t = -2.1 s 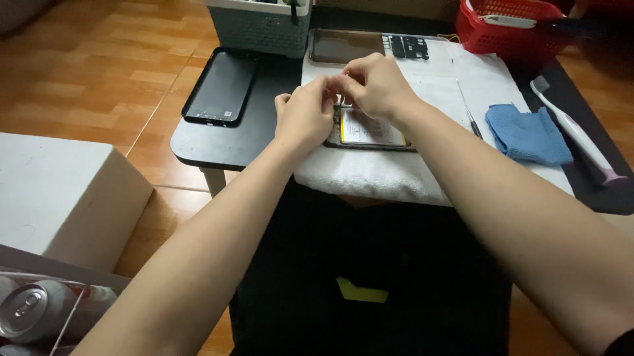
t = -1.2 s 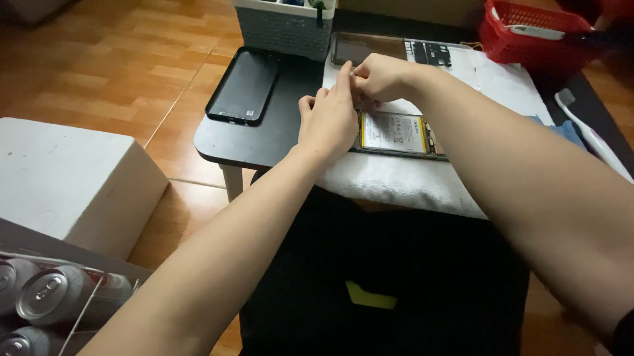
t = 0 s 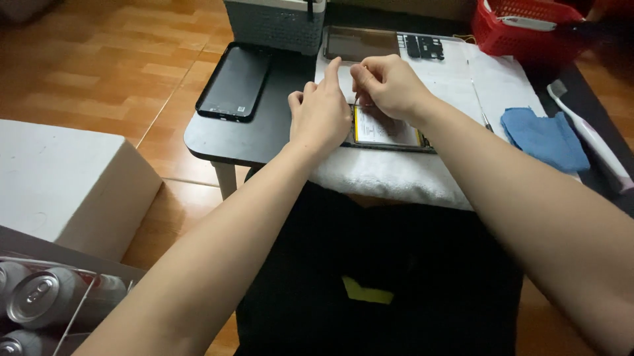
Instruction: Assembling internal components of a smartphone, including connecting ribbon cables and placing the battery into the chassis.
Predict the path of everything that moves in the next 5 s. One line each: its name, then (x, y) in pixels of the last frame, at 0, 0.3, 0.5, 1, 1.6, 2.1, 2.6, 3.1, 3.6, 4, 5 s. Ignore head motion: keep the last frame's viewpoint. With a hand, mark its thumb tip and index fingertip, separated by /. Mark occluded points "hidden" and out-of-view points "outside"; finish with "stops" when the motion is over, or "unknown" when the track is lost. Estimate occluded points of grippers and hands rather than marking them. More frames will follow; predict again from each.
white phone battery with yellow edges: (384, 130) (384, 130) (384, 130) (384, 130) (384, 130) (384, 130) (373, 135) (371, 134) (370, 136) (418, 105) (238, 33)
left hand: (338, 100)/(339, 61) (339, 102)/(340, 63) (338, 104)/(339, 65) (338, 106)/(336, 58) (339, 109)/(335, 66) (337, 104)/(336, 68) (341, 108)/(337, 69) (340, 114)/(336, 71) (340, 119)/(336, 72) (342, 118)/(341, 95) (230, 50)/(220, 54)
right hand: (351, 68)/(356, 92) (347, 79)/(355, 99) (342, 79)/(354, 100) (338, 77)/(365, 95) (344, 87)/(355, 97) (353, 78)/(358, 102) (345, 79)/(356, 100) (338, 81)/(350, 98) (338, 83)/(346, 100) (337, 70)/(351, 81) (475, 53)/(465, 81)

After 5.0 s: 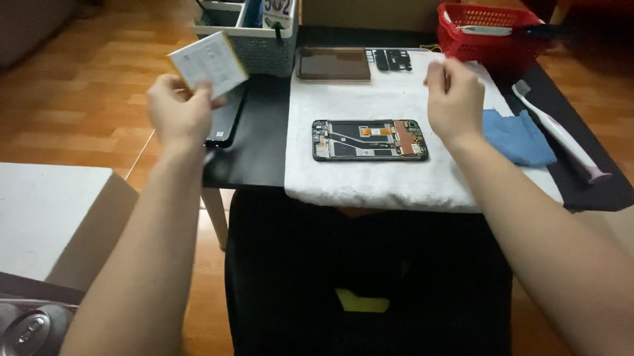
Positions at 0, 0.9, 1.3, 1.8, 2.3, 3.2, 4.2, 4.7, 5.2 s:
white phone battery with yellow edges: (209, 65) (218, 107) (219, 109) (220, 111) (211, 114) stops
left hand: (206, 80)/(197, 84) (199, 133)/(220, 115) (234, 116)/(209, 104) (226, 126)/(208, 105) (327, 113)/(329, 92) (293, 88)/(320, 119) (368, 131)/(353, 150) (371, 139)/(360, 150) (380, 161)/(363, 115)
right hand: (435, 64)/(430, 90) (432, 103)/(424, 98) (435, 105)/(423, 96) (441, 114)/(434, 95) (438, 109)/(422, 125) (435, 96)/(425, 106) (452, 107)/(434, 111) (413, 114)/(411, 106) (404, 127)/(404, 123)

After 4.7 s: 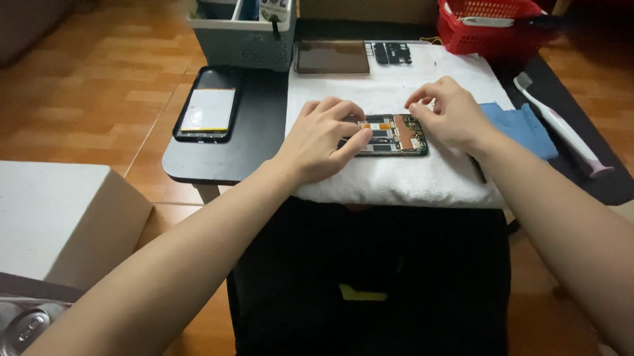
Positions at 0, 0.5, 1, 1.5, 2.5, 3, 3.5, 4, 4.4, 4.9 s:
tiny black camera module: hidden (409, 119) (407, 119) (417, 94) (375, 71) stops
left hand: (371, 134)/(359, 146) (380, 157)/(363, 111) (375, 156)/(362, 111) (365, 94)/(368, 94) (353, 83)/(358, 70) (353, 84)/(359, 67) (382, 119)/(376, 100) (384, 118)/(376, 107) stops
right hand: (413, 108)/(411, 101) (405, 122)/(404, 119) (405, 118)/(410, 119) (415, 89)/(412, 83) (380, 65)/(377, 65) (402, 71)/(397, 72) (412, 116)/(406, 107) (419, 136)/(415, 129) (417, 134)/(417, 134) (416, 135)/(417, 136)

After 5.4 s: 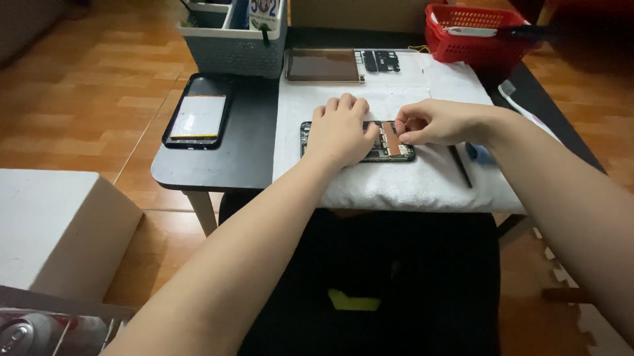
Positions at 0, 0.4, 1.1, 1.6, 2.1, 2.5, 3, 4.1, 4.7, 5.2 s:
small copper-colored camera module: (400, 137) (405, 132) (384, 78) (367, 77) stops
thin antenna wire: hidden hidden hidden hidden hidden hidden hidden hidden (385, 158) (382, 141)
left hand: (373, 124)/(365, 114) (374, 124)/(365, 113) (342, 89)/(342, 74) (341, 90)/(343, 76) (341, 91)/(343, 76) (345, 91)/(345, 72) (359, 113)/(356, 100) (361, 120)/(358, 113) (360, 114)/(359, 114) (358, 110)/(358, 115)
right hand: (405, 139)/(405, 141) (408, 137)/(408, 140) (387, 74)/(383, 74) (369, 76)/(365, 73) (375, 75)/(369, 73) (391, 77)/(382, 76) (423, 102)/(412, 101) (408, 141)/(407, 130) (408, 157)/(411, 154) (407, 137)/(405, 141)

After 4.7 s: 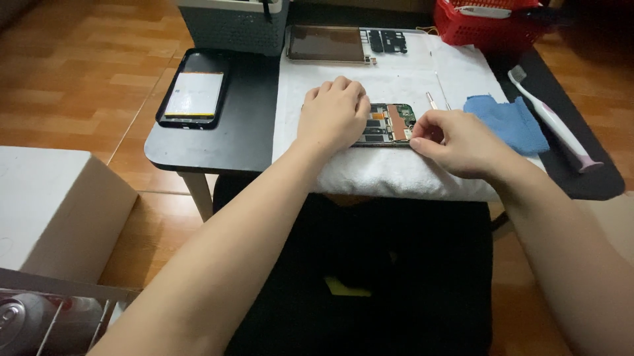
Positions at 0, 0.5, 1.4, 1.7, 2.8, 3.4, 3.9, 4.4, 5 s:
black ribbon cable: (373, 131) (373, 131) (373, 131) (373, 131) (351, 129) (351, 128) (353, 124) stops
thin antenna wire: (388, 144) (387, 126) (384, 92) (388, 91) (370, 150) stops
left hand: (364, 98)/(363, 98) (362, 93)/(362, 99) (316, 127)/(316, 109) (309, 124)/(313, 112) (316, 118)/(315, 114) (318, 120)/(315, 109) (320, 112)/(320, 108) (321, 97)/(320, 84) (314, 101)/(310, 84)
right hand: (413, 144)/(415, 141) (413, 123)/(410, 127) (413, 90)/(410, 91) (418, 90)/(415, 90) (400, 124)/(393, 119) (399, 122)/(391, 117) (402, 121)/(393, 116) (392, 127)/(387, 126) (388, 131)/(390, 131)

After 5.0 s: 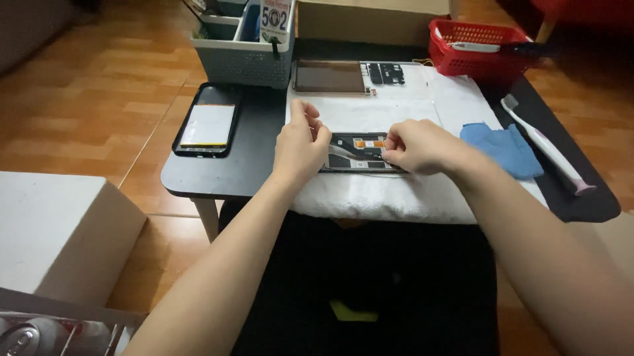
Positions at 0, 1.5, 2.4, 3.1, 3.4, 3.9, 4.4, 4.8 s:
black ribbon cable: (355, 149) (415, 91) stops
left hand: (319, 131)/(316, 116) (315, 125)/(313, 111) (301, 136)/(308, 113) (313, 142)/(321, 135) stops
right hand: (390, 158)/(392, 158) (444, 89)/(445, 91) (329, 140)/(326, 133) (319, 139)/(320, 141) (320, 138)/(319, 141) (320, 138)/(320, 141) (319, 138)/(320, 141) (323, 137)/(315, 141)

